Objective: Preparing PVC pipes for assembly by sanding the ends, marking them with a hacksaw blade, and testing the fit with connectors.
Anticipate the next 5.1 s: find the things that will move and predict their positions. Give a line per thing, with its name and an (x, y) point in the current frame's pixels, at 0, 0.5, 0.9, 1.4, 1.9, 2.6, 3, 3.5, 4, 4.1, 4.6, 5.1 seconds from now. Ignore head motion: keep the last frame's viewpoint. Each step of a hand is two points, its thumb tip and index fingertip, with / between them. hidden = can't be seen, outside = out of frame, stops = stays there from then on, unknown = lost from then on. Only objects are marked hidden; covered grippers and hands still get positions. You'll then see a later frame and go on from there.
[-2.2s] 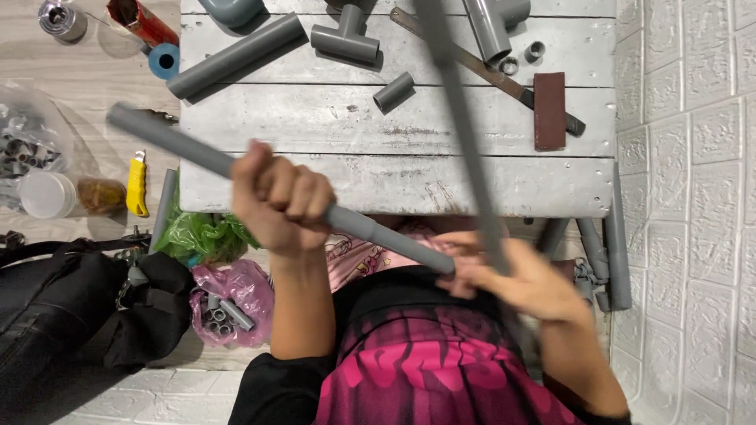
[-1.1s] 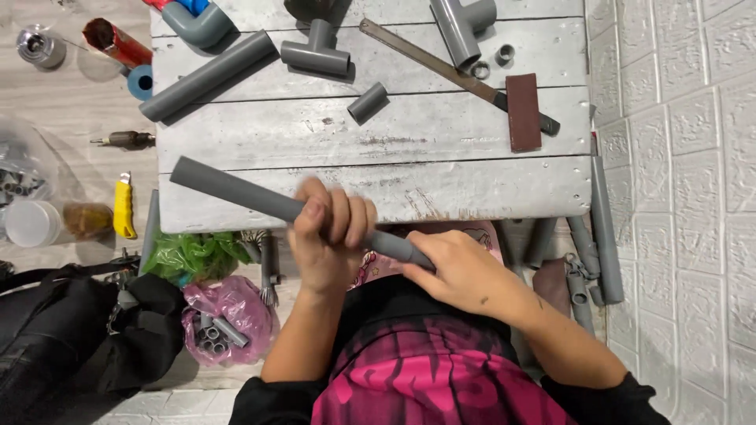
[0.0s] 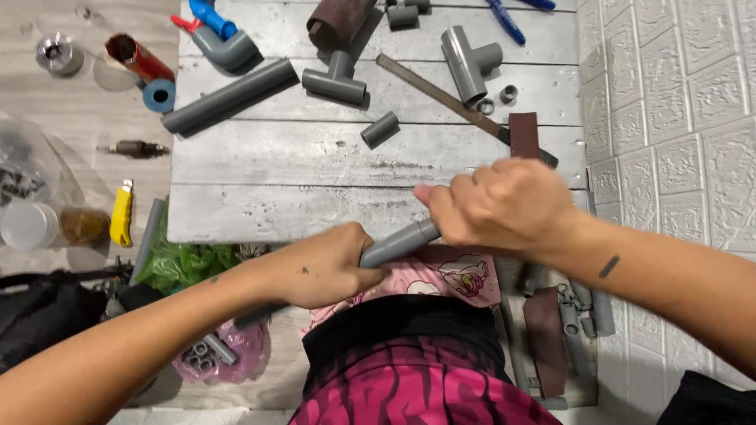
short gray PVC pipe: (463, 216) (523, 203) (487, 223) (475, 249) (459, 244) (425, 238) (366, 191) (377, 188) (372, 191) (371, 189) (403, 176) (410, 181)
long gray PVC pipe: (331, 277) (339, 281) (306, 277) (305, 295) (316, 274) stops
flat reddish-brown sandpaper piece: (523, 139) (523, 139) (523, 139) (523, 139) (523, 139) (523, 139) (529, 141) (567, 87) stops
hacksaw blade with black handle: (467, 111) (467, 111) (467, 111) (467, 111) (467, 111) (467, 111) (467, 111) (467, 111) (504, 136) (554, 159) (488, 183) (482, 187)
left hand: (382, 285)/(340, 300) (352, 282)/(344, 290) (310, 291)/(297, 304) (311, 267)/(297, 283) (349, 262)/(347, 279) (417, 260)/(419, 218) (362, 206)/(376, 179) (394, 198)/(386, 189) (393, 199)/(392, 176) (397, 196)/(391, 173) (426, 181)/(423, 165) (435, 187)/(428, 147)
right hand: (441, 185)/(471, 195) (493, 179)/(525, 202) (495, 220)/(466, 220) (485, 235)/(452, 242) (471, 231)/(435, 226) (428, 248)/(447, 202) (513, 164)/(535, 152) (529, 140)/(541, 128) (544, 176)/(548, 173) (545, 213)/(565, 190) (492, 255)/(492, 255) (478, 248)/(488, 246)

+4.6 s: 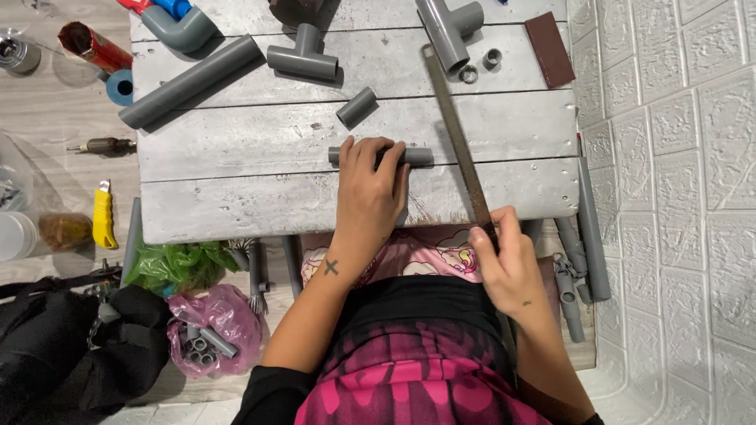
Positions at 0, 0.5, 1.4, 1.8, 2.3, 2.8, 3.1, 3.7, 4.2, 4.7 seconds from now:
hacksaw blade with black handle: (463, 159) (461, 163) (461, 164) (476, 149) (467, 150) (471, 154) (475, 159) (480, 168) (464, 177) (444, 172)
left hand: (404, 160)/(400, 142) (414, 165)/(401, 123) (420, 172)/(414, 137) (413, 166)/(401, 150) (410, 167)/(402, 149) (409, 167)/(403, 149) (414, 165)/(402, 146) (407, 162)/(402, 145) (413, 157)/(412, 139) (414, 156)/(400, 125)
right hand: (478, 233)/(478, 234) (464, 227)/(475, 224) (483, 233)/(495, 259) (488, 228)/(484, 249) (489, 236)/(472, 247) (488, 233)/(475, 244) (490, 232)/(481, 244) (488, 233)/(486, 250) (469, 242)/(469, 252) (460, 237)/(467, 257)

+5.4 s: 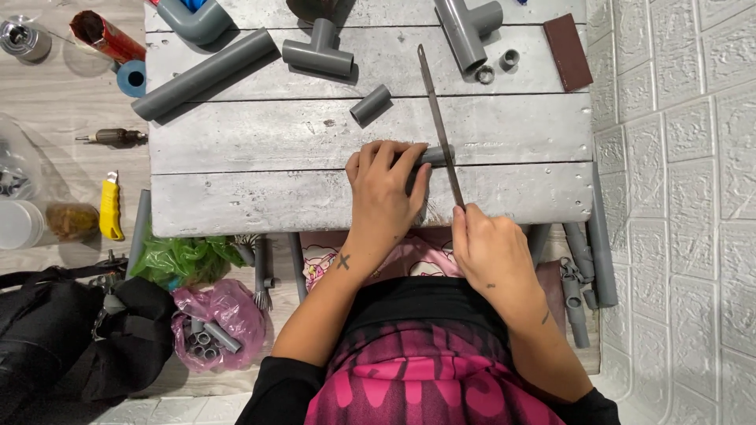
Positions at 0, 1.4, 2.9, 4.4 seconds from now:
right hand: (459, 211)/(470, 238) (456, 217)/(465, 244) (455, 215)/(462, 238) (455, 227)/(465, 250)

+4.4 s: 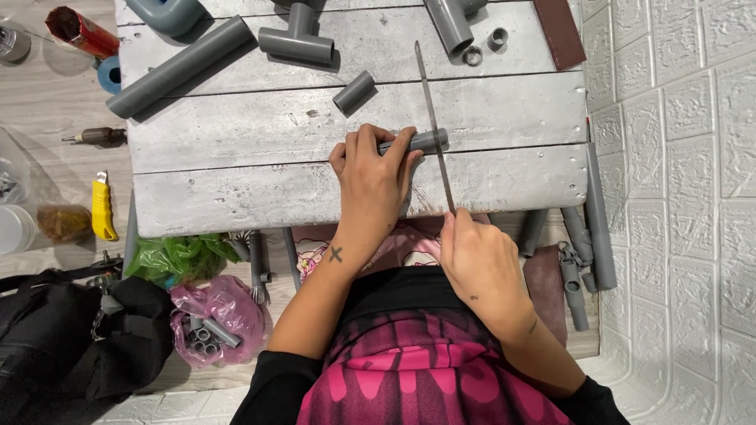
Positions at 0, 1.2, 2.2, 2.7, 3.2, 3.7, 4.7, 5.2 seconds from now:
hacksaw blade with black handle: (439, 150) (441, 175) (427, 116) (442, 165) (435, 133) (443, 164) (439, 158) (433, 135)
right hand: (445, 215)/(456, 239) (451, 239)/(462, 263) (444, 180)/(456, 214) (453, 233)/(469, 256) (447, 199)/(459, 226) (451, 231)/(469, 256) (452, 226)/(468, 250) (445, 201)/(456, 227)

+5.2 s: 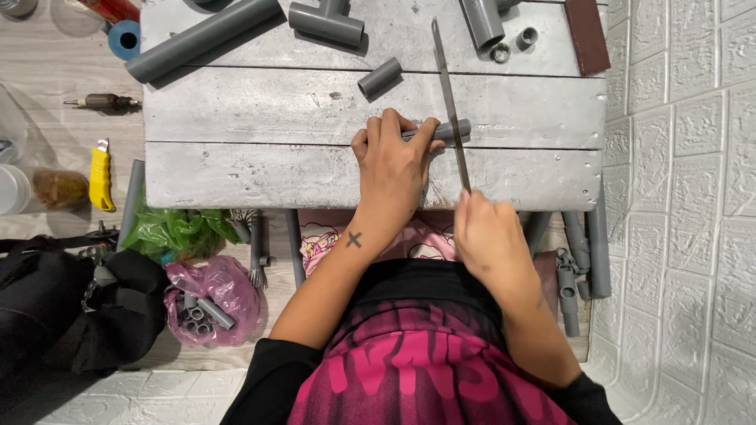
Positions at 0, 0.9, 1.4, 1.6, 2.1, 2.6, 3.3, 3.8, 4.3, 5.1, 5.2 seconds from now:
short gray PVC pipe: (417, 135) (418, 133) (415, 130) (416, 130) (415, 130) (417, 130) (417, 132) (422, 134) (418, 131) (413, 185) (409, 218)
hacksaw blade with black handle: (456, 129) (460, 162) (466, 186) (464, 180) (459, 163) (447, 114) (449, 116) (460, 149) (466, 193) (597, 191) (607, 184)
left hand: (446, 139)/(434, 125) (446, 138)/(433, 124) (443, 134)/(429, 122) (446, 135)/(431, 122) (444, 134)/(430, 119) (444, 137)/(431, 122) (446, 136)/(434, 122) (449, 139)/(436, 124) (447, 135)/(433, 122) (433, 193)/(438, 160) (435, 223)/(438, 190)
right hand: (463, 196)/(470, 223) (466, 225)/(478, 252) (475, 247)/(489, 272) (472, 238)/(485, 265) (472, 230)/(485, 258) (459, 179)/(470, 210) (460, 186)/(468, 217) (467, 216)/(481, 244) (475, 256)/(489, 277) (588, 253)/(578, 272) (595, 248)/(583, 271)

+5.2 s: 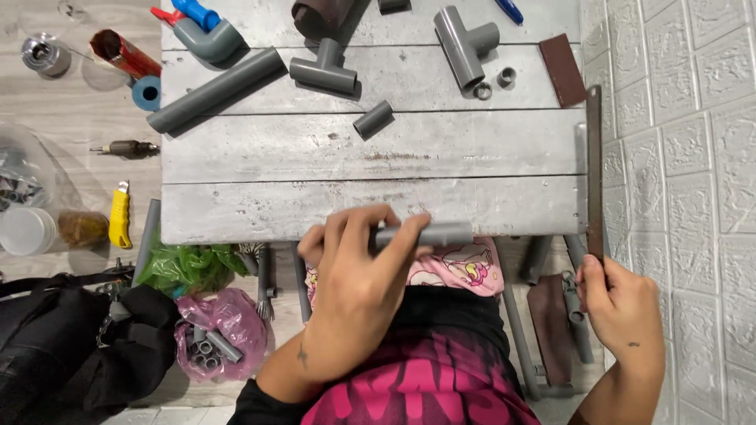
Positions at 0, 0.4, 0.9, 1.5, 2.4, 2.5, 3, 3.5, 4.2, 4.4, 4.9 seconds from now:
short gray PVC pipe: (399, 237) (262, 210) (183, 212) (185, 229) outside outside outside outside outside stops
hacksaw blade with black handle: (594, 198) (642, 171) (622, 140) (630, 128) outside outside outside outside outside outside outside
white wooden plank table: (373, 99) (373, 99) (380, 91) (365, 73) (341, 60) stops
left hand: (424, 241)/(424, 210) (277, 213)/(265, 194) (188, 196)/(182, 210) (187, 215)/(185, 231) outside outside outside outside outside outside outside
right hand: (587, 260)/(578, 284) (605, 242)/(591, 255) (610, 199)/(594, 225) (625, 188)/(610, 222) outside outside/(447, 3) (403, 45)/(408, 55) (374, 25)/(390, 44) (373, 46)/(388, 67) (375, 50)/(389, 67) (382, 80)/(393, 95)

